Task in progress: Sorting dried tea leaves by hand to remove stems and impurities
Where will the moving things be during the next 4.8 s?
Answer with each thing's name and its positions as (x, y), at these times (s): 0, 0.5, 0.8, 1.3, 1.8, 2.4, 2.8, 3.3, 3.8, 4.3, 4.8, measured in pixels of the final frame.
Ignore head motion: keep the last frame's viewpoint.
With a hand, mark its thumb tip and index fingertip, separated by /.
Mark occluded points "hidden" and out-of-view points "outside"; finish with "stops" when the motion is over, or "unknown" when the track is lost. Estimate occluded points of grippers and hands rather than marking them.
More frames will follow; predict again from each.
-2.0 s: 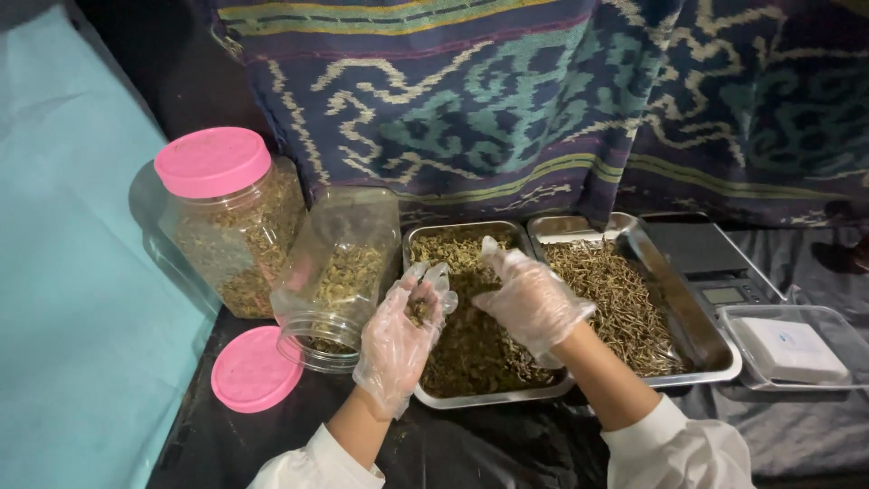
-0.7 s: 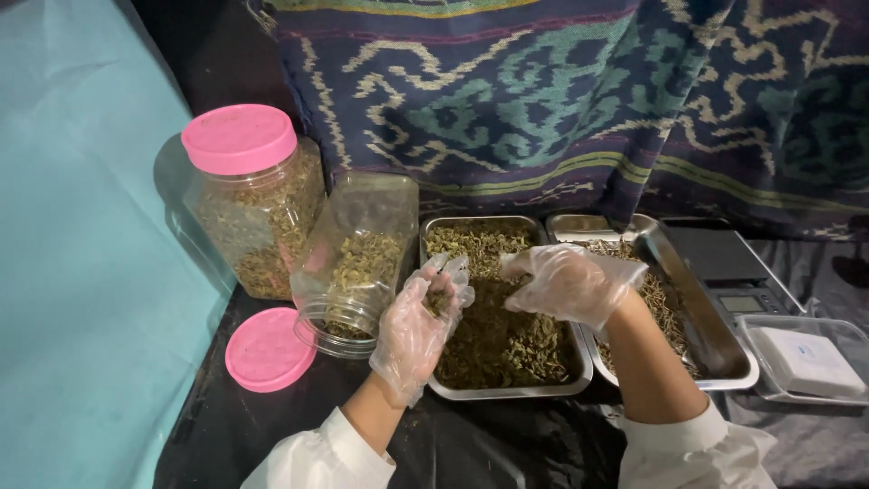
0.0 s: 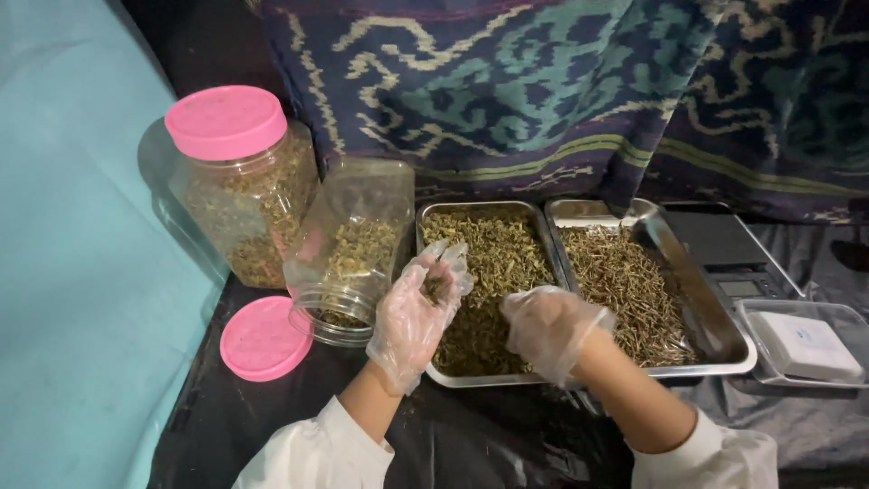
handful of dried tea leaves: (434, 288) (441, 291) (458, 294) (437, 286) (435, 289) (433, 292) (436, 290) (435, 290) (436, 291) (439, 287) (457, 310)
left hand: (416, 268)/(431, 257) (420, 261)/(443, 250) (425, 264)/(464, 253) (423, 261)/(440, 249) (423, 264)/(437, 255) (423, 262)/(436, 253) (425, 262)/(438, 252) (426, 262)/(437, 253) (429, 261)/(440, 255) (425, 260)/(443, 251) (457, 283)/(468, 270)
right hand: (521, 302)/(516, 301) (524, 282)/(507, 263) (516, 278)/(507, 264) (504, 294)/(488, 251) (509, 320)/(497, 288) (505, 304)/(500, 270) (492, 282)/(489, 279) (524, 272)/(510, 274) (519, 302)/(505, 299) (500, 293)/(489, 279) (489, 285)/(474, 279)

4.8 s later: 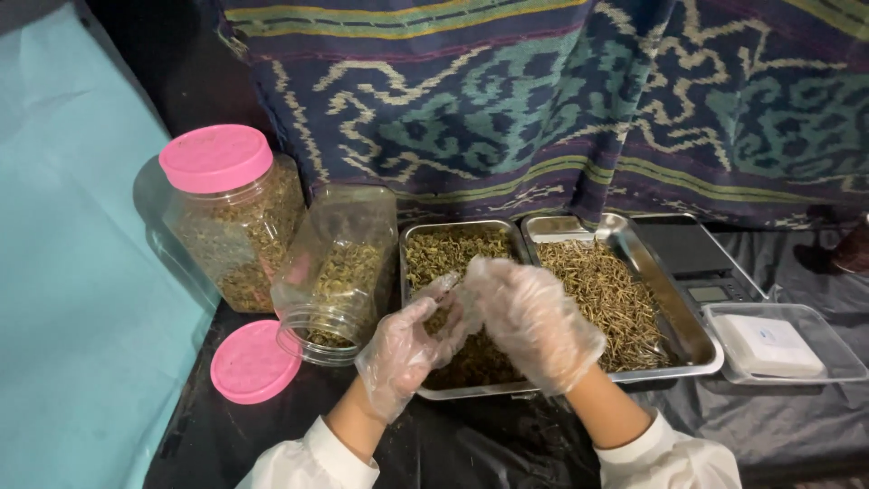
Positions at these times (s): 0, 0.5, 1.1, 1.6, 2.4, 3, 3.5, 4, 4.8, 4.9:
handful of dried tea leaves: (436, 321) (376, 331) (321, 341) hidden hidden hidden hidden hidden hidden hidden
left hand: (435, 295)/(446, 282) (371, 391)/(390, 350) (332, 323)/(325, 311) (350, 272)/(341, 265) (325, 307)/(333, 292) (341, 334)/(337, 295) (338, 372)/(328, 340) (421, 292)/(452, 265) (422, 291)/(428, 247) (421, 293)/(428, 251)
right hand: (464, 296)/(451, 291) (549, 308)/(530, 332) (491, 364)/(489, 339) (495, 306)/(490, 300) (496, 290)/(492, 295) (494, 304)/(487, 285) (508, 275)/(498, 278) (524, 280)/(513, 282) (517, 263)/(445, 266) (541, 264)/(457, 263)

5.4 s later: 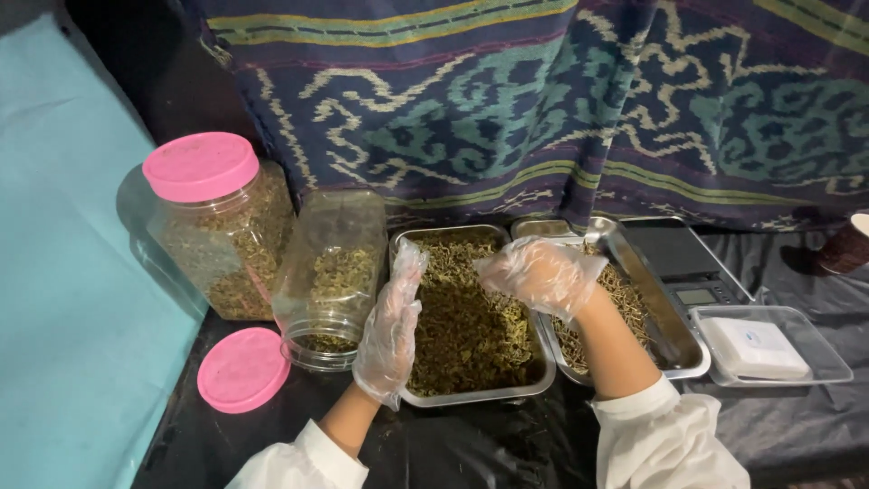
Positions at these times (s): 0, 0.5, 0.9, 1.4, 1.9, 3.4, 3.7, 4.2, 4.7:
right hand: (496, 282)/(478, 278) (489, 279)/(480, 283) (591, 270)/(585, 268) (460, 312)/(467, 266) (465, 293)/(462, 265) (490, 270)/(470, 274) (499, 273)/(484, 279) (595, 264)/(608, 285) (563, 248)/(575, 236)

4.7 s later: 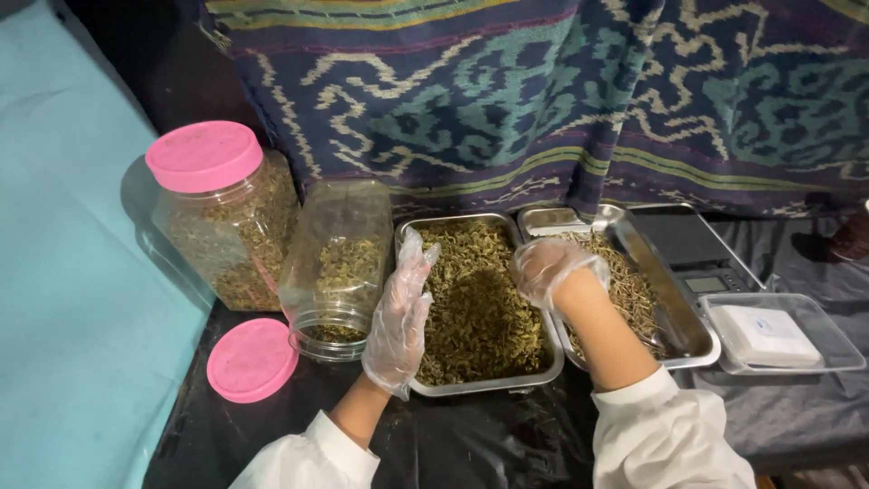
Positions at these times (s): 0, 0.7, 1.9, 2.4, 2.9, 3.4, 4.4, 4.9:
right hand: (571, 236)/(583, 224) (584, 234)/(592, 240) (548, 269)/(553, 265) (539, 269)/(546, 259) (556, 252)/(556, 253) (594, 257)/(594, 252) (507, 258)/(505, 256) (516, 267)/(505, 262)

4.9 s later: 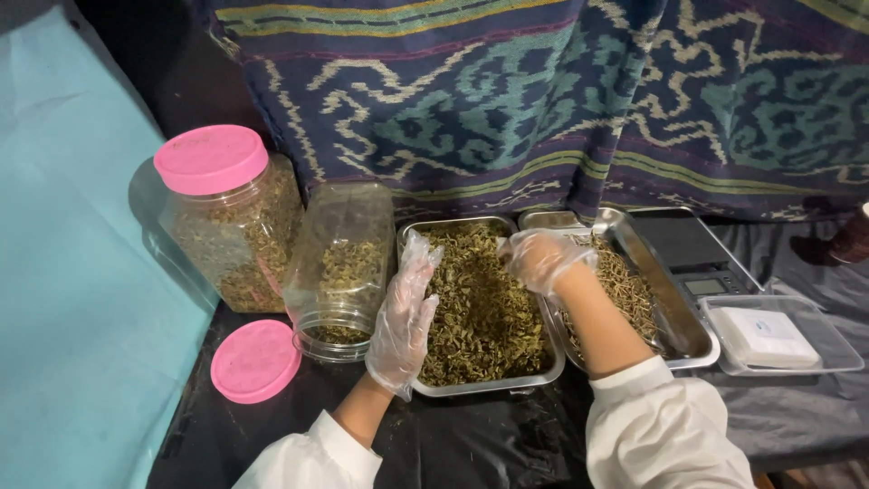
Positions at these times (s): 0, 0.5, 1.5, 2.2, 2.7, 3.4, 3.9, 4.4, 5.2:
right hand: (520, 266)/(508, 262) (522, 259)/(518, 234) (510, 294)/(502, 288) (486, 280)/(498, 281) (523, 228)/(511, 232) (523, 276)/(527, 262) (507, 305)/(510, 306) (519, 297)/(507, 302) (536, 289)/(532, 288)

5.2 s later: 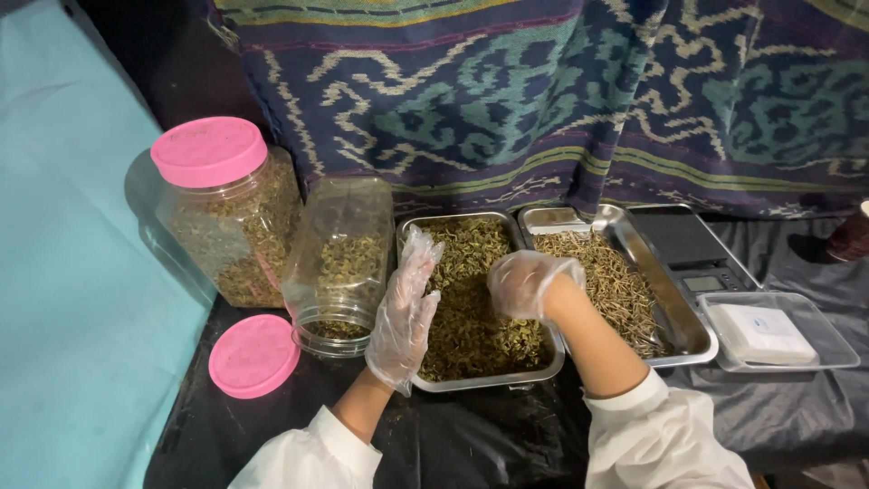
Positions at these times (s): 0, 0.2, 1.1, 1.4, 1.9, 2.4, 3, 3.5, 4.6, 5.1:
right hand: (535, 285)/(531, 284) (531, 291)/(505, 290) (529, 280)/(513, 276) (595, 248)/(582, 236) (592, 296)/(583, 278) (522, 277)/(514, 276) (496, 305)/(492, 310) (498, 287)/(487, 286) (504, 282)/(496, 286) (558, 261)/(530, 252)

